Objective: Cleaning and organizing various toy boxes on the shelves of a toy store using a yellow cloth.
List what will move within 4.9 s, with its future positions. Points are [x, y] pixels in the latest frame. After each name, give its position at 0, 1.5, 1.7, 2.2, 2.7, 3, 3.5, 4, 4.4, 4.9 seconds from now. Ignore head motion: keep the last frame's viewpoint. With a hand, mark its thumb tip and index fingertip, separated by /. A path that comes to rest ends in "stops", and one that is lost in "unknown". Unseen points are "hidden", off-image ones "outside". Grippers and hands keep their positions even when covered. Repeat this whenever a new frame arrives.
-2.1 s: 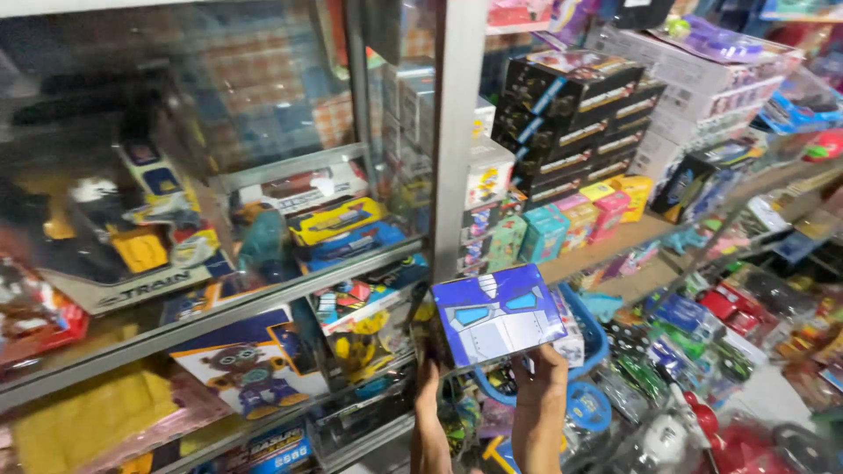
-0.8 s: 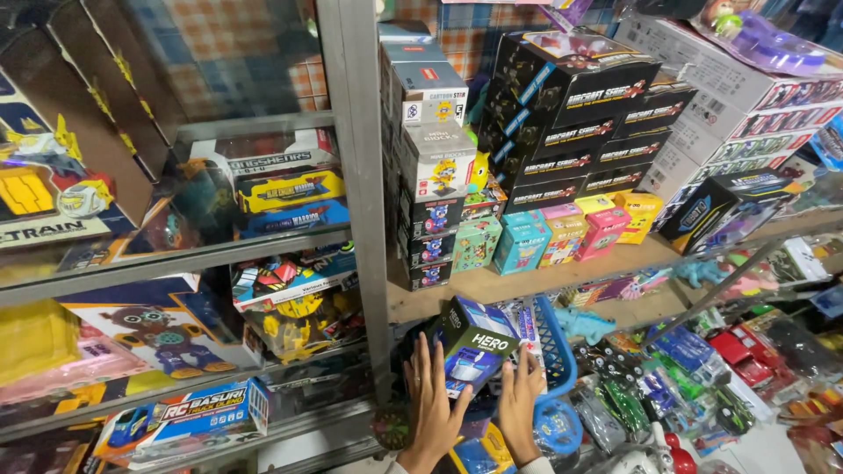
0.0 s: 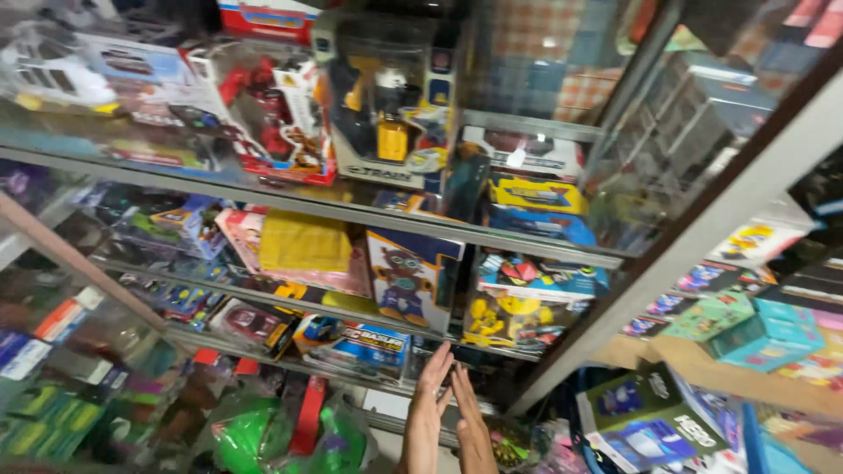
yellow checked cloth: [304, 244] [325, 336] [394, 373] [513, 421] [544, 386] [521, 382] [498, 323] [576, 92] outside outside
left hand: [429, 380]/[452, 354] [283, 318]/[291, 302] [359, 350]/[371, 334] [488, 398]/[498, 384] [498, 434]/[558, 377] outside/[561, 384] [486, 404]/[511, 355] [397, 269]/[391, 232] [411, 257]/[390, 217] [427, 255]/[403, 218]
right hand: [460, 421]/[449, 378] [355, 346]/[380, 311] [407, 382]/[446, 338] [577, 407]/[569, 393] [604, 471]/[604, 349] [571, 438]/[576, 331] [541, 372]/[526, 319] [619, 55]/[622, 73] outside [550, 52]/outside

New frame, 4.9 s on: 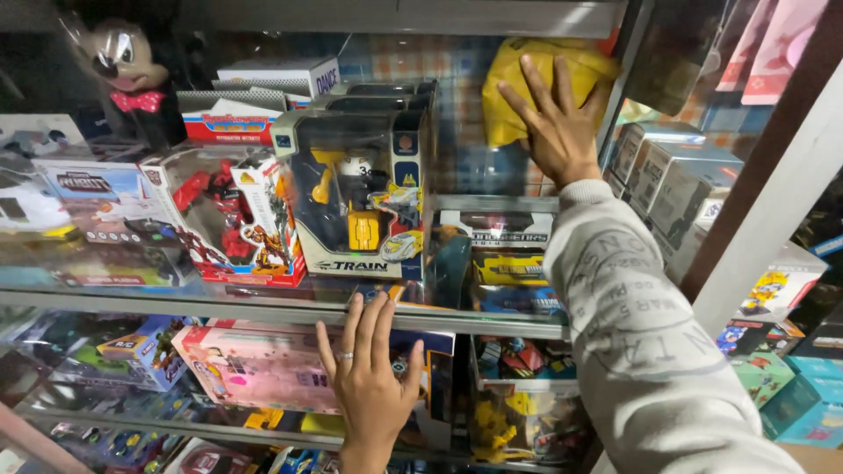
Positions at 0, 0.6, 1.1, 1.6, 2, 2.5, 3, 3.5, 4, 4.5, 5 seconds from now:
yellow checked cloth: [544, 90] [554, 88] [532, 100] [534, 81] [536, 97] [531, 112] [516, 129] [503, 144] [511, 153] [507, 148] [682, 126]
left hand: [419, 341]/[389, 301] [430, 340]/[403, 301] [469, 329]/[453, 295] [466, 330]/[448, 292] [470, 333]/[445, 289] [471, 343]/[444, 288] [469, 344]/[442, 287] [466, 347]/[440, 290] [441, 329]/[446, 290] [445, 332]/[447, 292] [447, 327]/[441, 287]
right hand: [516, 135]/[496, 82] [516, 142]/[499, 85] [502, 151]/[485, 95] [488, 120]/[509, 60] [505, 148]/[491, 93] [522, 162]/[489, 127] [528, 174]/[483, 162] [506, 165]/[470, 157] [509, 178]/[477, 157] [502, 169]/[474, 159] [595, 144]/[609, 109]

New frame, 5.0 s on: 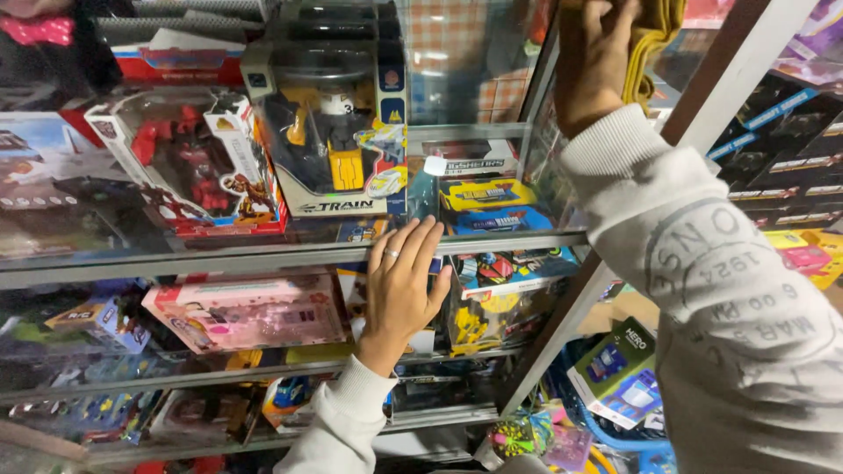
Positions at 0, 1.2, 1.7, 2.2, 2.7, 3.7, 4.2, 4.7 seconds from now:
yellow checked cloth: [648, 39] [631, 56] [648, 30] [657, 41] [610, 70] [491, 192] [498, 177] [502, 171]
left hand: [448, 263]/[438, 225] [454, 270]/[441, 233] [451, 269]/[439, 231] [445, 265]/[432, 228] [447, 272]/[430, 231] [425, 326]/[415, 299] unknown
right hand: [563, 61]/[579, 21] [563, 78]/[567, 54] [558, 80]/[568, 39] [562, 93]/[574, 43] [553, 115]/[560, 72] [469, 214]/[473, 174] [454, 201]/[454, 174] [466, 195]/[459, 180]

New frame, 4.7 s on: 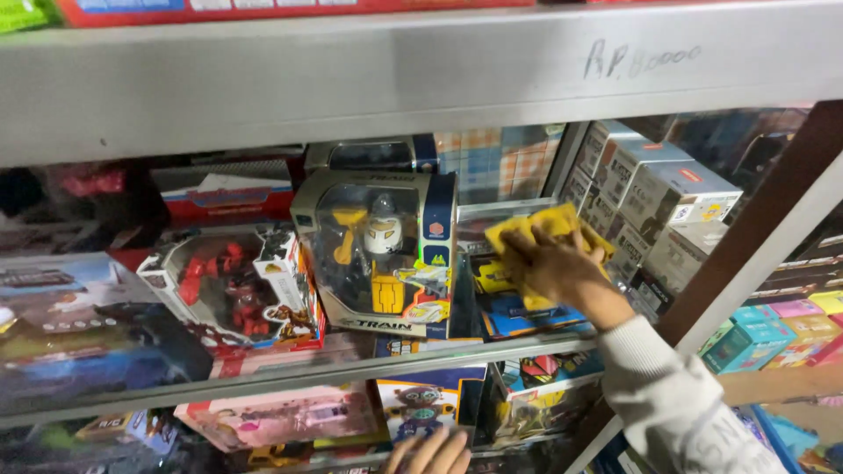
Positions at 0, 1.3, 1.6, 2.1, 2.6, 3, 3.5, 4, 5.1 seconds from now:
yellow checked cloth: [545, 248] [510, 226] [560, 264] [566, 279] [557, 290] [505, 254] [546, 340] [508, 350] [471, 371]
right hand: [509, 275]/[498, 255] [480, 250]/[479, 224] [516, 271]/[514, 249] [522, 298]/[517, 262] [515, 297]/[508, 262] [485, 268]/[478, 245] [493, 357]/[504, 296] [491, 405]/[465, 347] [455, 420]/[432, 409]

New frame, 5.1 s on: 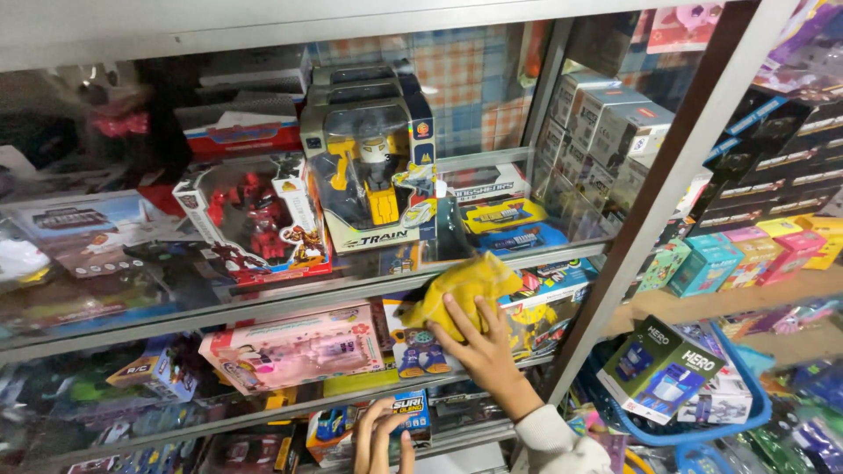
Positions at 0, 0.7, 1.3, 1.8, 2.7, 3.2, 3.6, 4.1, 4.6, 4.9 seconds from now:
green and blue HERO robot toy box: [659, 371] [659, 371] [659, 371] [659, 371] [690, 367] [704, 373] [748, 399] [720, 394] [645, 412] [601, 422]
yellow checked cloth: [464, 292] [535, 328] [599, 411] [776, 446] outside [811, 419] [817, 414] [801, 405] [732, 389] [670, 405]
left hand: [403, 433]/[404, 418] [476, 440]/[478, 419] [579, 417]/[580, 391] [792, 438]/[782, 386] [684, 384]/[629, 346] [711, 399]/[653, 360] [758, 432]/[679, 387] [723, 428]/[658, 387] [658, 460]/[593, 389] [621, 462]/[561, 387]
right hand: [452, 336]/[431, 324] [511, 341]/[536, 329] [610, 452]/[635, 394] [769, 435]/[759, 396] outside outside/[811, 415] [817, 424]/[837, 384] [791, 418]/[828, 370] [724, 398]/[748, 355] [680, 431]/[663, 374]

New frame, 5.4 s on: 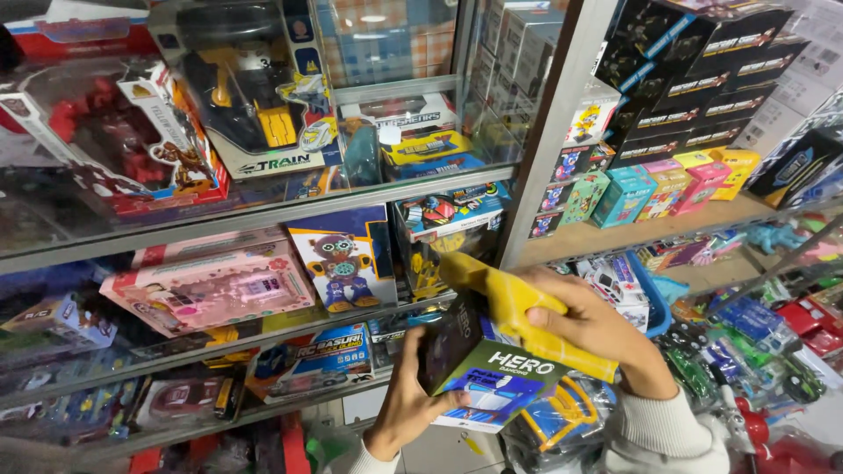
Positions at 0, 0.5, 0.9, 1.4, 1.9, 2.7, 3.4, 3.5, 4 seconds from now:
green and blue HERO robot toy box: [487, 369] [489, 383] [471, 376] [468, 372] [433, 345] [459, 338] [449, 323] [430, 317] [437, 325]
yellow checked cloth: [527, 313] [500, 308] [515, 272] [551, 337] [508, 358] [518, 280] [520, 306] [508, 329] [511, 302]
left hand: [473, 402]/[435, 331] [450, 419]/[430, 348] [433, 399]/[429, 349] [430, 388]/[434, 350] [398, 359]/[413, 337] [422, 353]/[424, 328] [414, 343]/[419, 318] [404, 337]/[412, 316] [405, 342]/[408, 316]
right hand: [526, 315]/[504, 291] [510, 303]/[490, 287] [546, 299]/[547, 272] [550, 362]/[570, 333] [510, 377]/[511, 320] [527, 305]/[517, 268] [524, 315]/[515, 277] [512, 335]/[507, 295] [516, 316]/[512, 268]

